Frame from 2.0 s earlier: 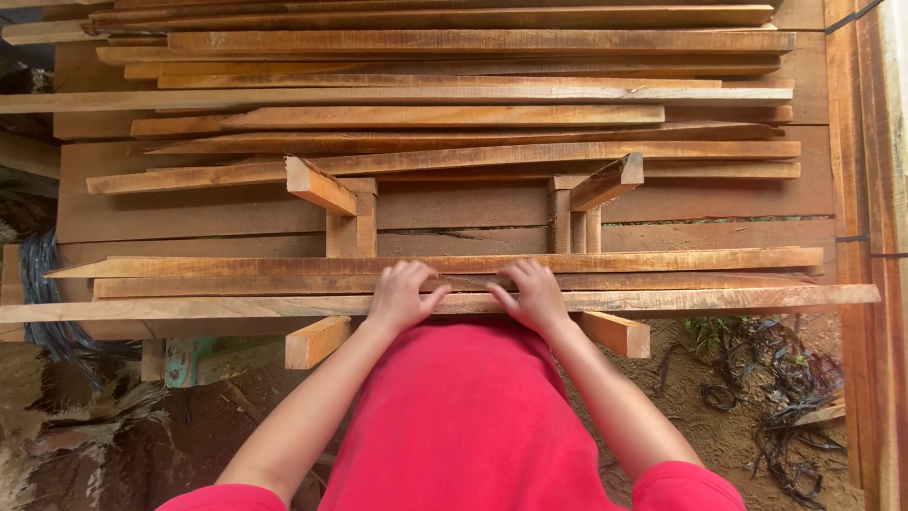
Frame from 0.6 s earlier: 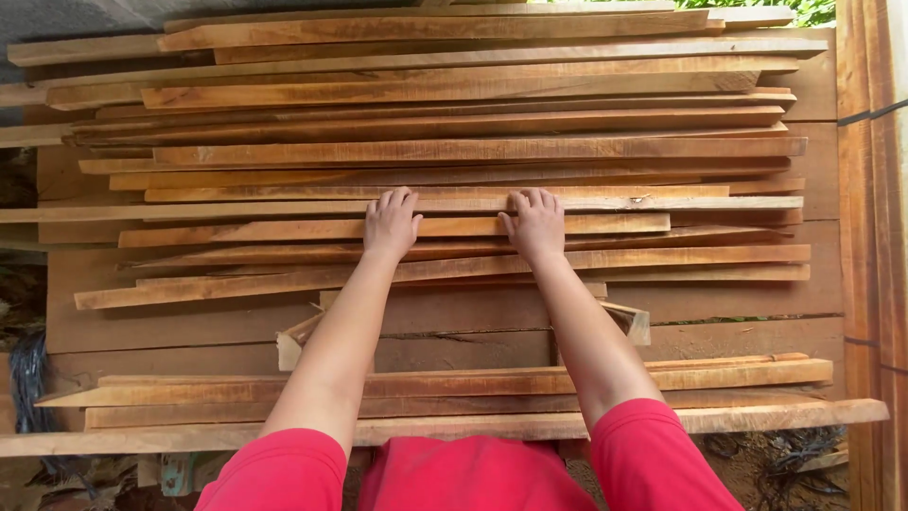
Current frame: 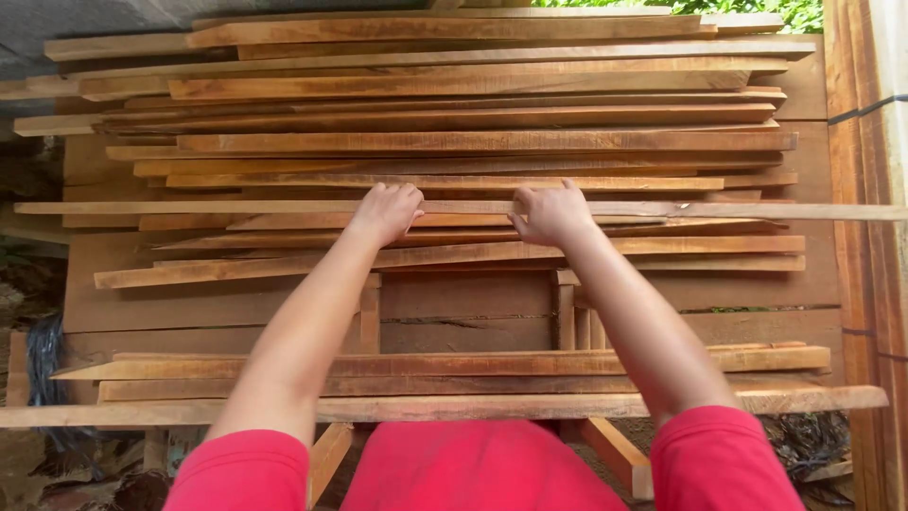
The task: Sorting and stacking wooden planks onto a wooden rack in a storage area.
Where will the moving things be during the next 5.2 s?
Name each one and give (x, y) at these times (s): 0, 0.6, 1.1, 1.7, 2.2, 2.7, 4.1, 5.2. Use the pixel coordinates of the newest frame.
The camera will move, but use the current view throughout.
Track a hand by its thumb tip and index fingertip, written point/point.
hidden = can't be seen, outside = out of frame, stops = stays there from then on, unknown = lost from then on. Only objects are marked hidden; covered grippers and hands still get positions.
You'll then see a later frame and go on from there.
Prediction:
long pale wooden plank with a knot: (461, 207) (464, 277) (462, 354) (445, 329) (450, 315) (446, 323) (437, 340) (434, 349)
left hand: (418, 213)/(412, 201) (398, 267)/(375, 265) (431, 342)/(379, 354) (420, 326)/(411, 319) (420, 317)/(416, 307) (439, 315)/(421, 310) (435, 330)/(417, 323) (438, 338)/(423, 321)
right hand: (511, 219)/(523, 202) (554, 277)/(578, 265) (510, 353)/(527, 335) (506, 332)/(512, 320) (495, 318)/(498, 308) (477, 316)/(492, 310) (479, 338)/(494, 320) (487, 343)/(500, 327)

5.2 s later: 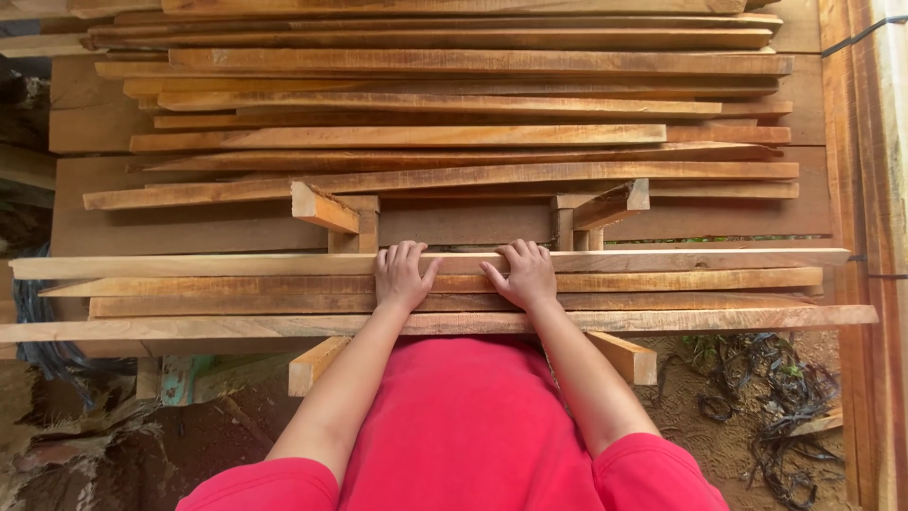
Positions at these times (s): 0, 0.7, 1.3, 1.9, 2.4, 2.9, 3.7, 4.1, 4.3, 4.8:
long pale wooden plank with a knot: (436, 264) (446, 271) (447, 281) (447, 292) (448, 295) (446, 297) (450, 294) (449, 293) stops
left hand: (438, 263)/(424, 248) (453, 276)/(429, 268) (447, 292)/(427, 277) (445, 309)/(430, 286) (443, 306)/(431, 284) (442, 302)/(432, 287) (448, 299)/(435, 287) (454, 301)/(438, 264) (454, 273)/(435, 268) (449, 256)/(434, 266)
right hand: (486, 266)/(499, 251) (484, 276)/(497, 255) (480, 294)/(491, 272) (482, 303)/(492, 282) (488, 299)/(490, 282) (491, 296)/(493, 285) (484, 289)/(496, 287) (481, 287)/(492, 268) (480, 276)/(493, 264) (471, 264)/(492, 270)

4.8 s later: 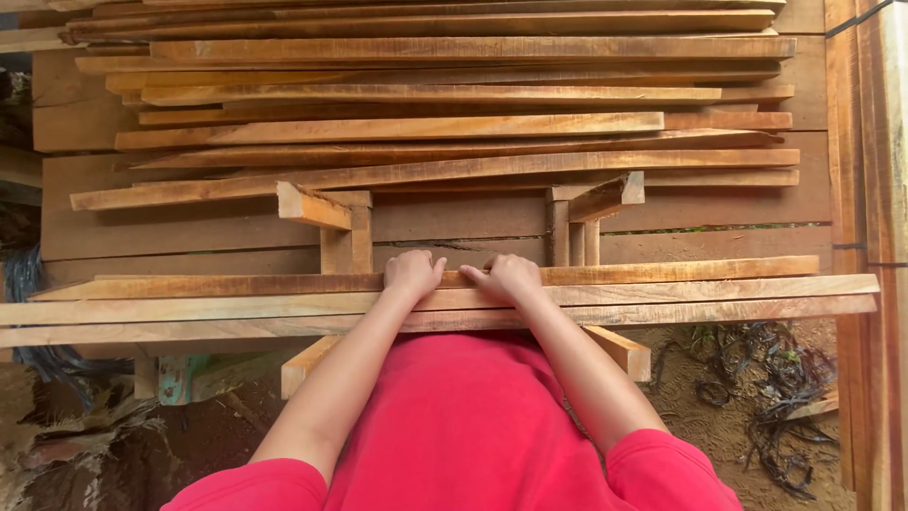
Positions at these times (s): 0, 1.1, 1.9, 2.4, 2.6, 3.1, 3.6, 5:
long pale pinkish wooden plank: hidden hidden outside outside outside outside outside (455, 139)
left hand: (442, 261)/(428, 270) (438, 253)/(432, 268) (440, 267)/(434, 278) (407, 10)/outside outside outside (418, 11)/(389, 10) (398, 174)/(399, 152)
right hand: (464, 271)/(486, 275) (459, 301)/(466, 280) (463, 219)/(478, 227) (489, 10)/outside (493, 3)/outside outside (483, 22)/(516, 11) (504, 166)/(512, 139)

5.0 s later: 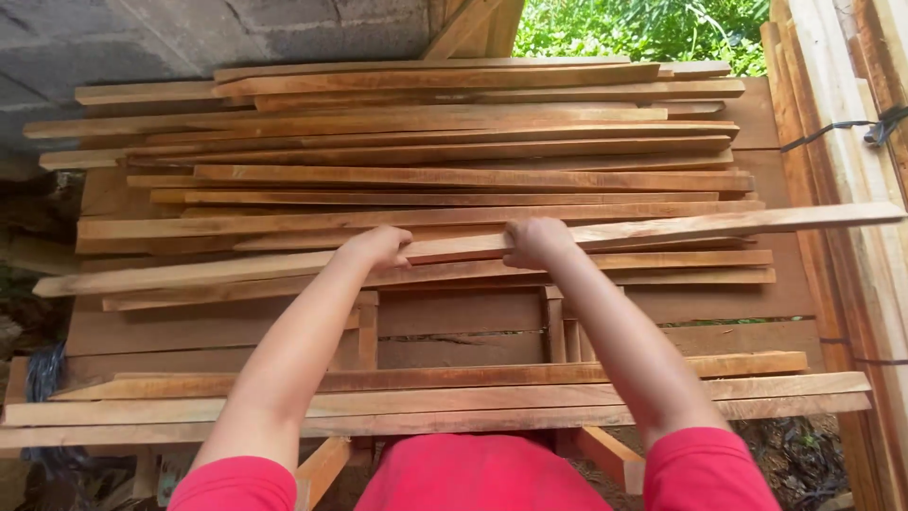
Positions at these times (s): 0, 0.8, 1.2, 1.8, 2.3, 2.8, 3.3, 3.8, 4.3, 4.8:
long pale pinkish wooden plank: (461, 247) (478, 323) (464, 353) (431, 341) (440, 336) (442, 357) (439, 360) (435, 369) stops
left hand: (407, 275)/(408, 253) (466, 330)/(442, 309) (463, 360)/(442, 352) (460, 351)/(444, 342) (455, 347)/(445, 331) (452, 347)/(433, 356) (451, 359)/(429, 355) (447, 363)/(431, 362) (449, 367)/(429, 351) (449, 349)/(426, 367)
right hand: (508, 264)/(514, 237) (511, 321)/(531, 312) (507, 360)/(527, 345) (494, 351)/(501, 334) (489, 348)/(499, 328) (486, 351)/(503, 352) (488, 356)/(505, 347) (478, 360)/(498, 361) (479, 368)/(498, 348) (481, 372)/(500, 352)

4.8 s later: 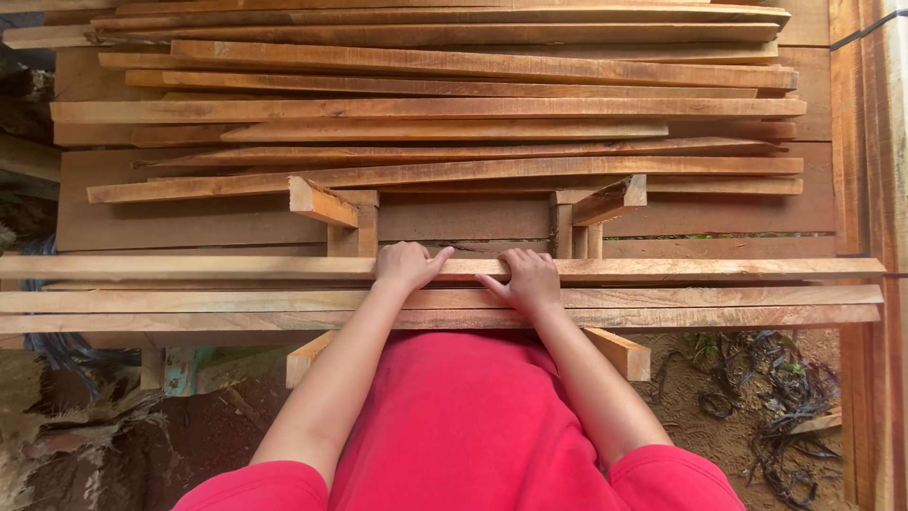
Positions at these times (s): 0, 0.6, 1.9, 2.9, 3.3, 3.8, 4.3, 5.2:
left hand: (451, 252)/(428, 273) (448, 259)/(418, 268) (450, 256)/(423, 264) (459, 262)/(425, 270) (457, 262)/(424, 270) (447, 283)/(442, 263) (454, 265)/(446, 270) (451, 271)/(447, 267)
right hand: (482, 278)/(502, 260) (478, 284)/(496, 264) (477, 284)/(495, 265) (466, 281)/(475, 262) (466, 281)/(474, 264) (470, 281)/(473, 262) (470, 279)/(481, 264) (461, 279)/(463, 259)

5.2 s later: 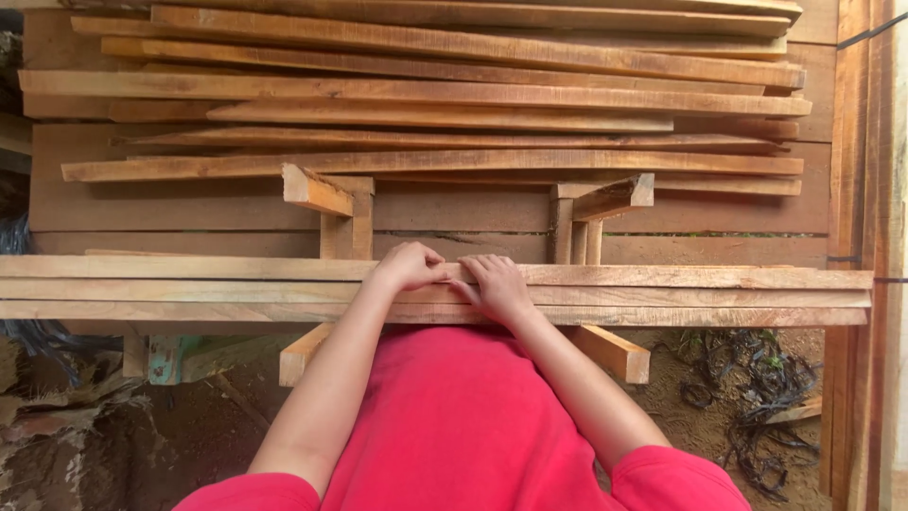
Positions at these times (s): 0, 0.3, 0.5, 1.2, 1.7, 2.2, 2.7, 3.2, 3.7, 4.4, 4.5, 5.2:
long pale wooden plank with a knot: (433, 294) (433, 294) (433, 294) (433, 294) (433, 294) (433, 294) (433, 294) (433, 294) (439, 294) (440, 236) (437, 238) (455, 239)
long pale pinkish wooden plank: (436, 271) (437, 271) (435, 270) (433, 273) (435, 275) (438, 274) (449, 254) (466, 240) (454, 248) stops
left hand: (447, 272)/(443, 267) (450, 274)/(442, 259) (442, 267)/(439, 261) (446, 274)/(440, 260) (446, 271)/(440, 259) (427, 300)/(426, 289) (429, 268)/(421, 247) (435, 264)/(423, 234) (430, 306)/(424, 286) (440, 238)/(439, 229) (440, 240)/(437, 227) (439, 245)/(432, 238)
right hand: (457, 281)/(460, 261) (459, 281)/(461, 261) (462, 268)/(465, 259) (457, 283)/(467, 263) (457, 280)/(468, 260) (458, 281)/(469, 263) (460, 268)/(473, 248) (466, 267)/(472, 232) (464, 303)/(474, 283) (474, 251)/(488, 229) (475, 251)/(487, 230) (481, 237)/(489, 232)

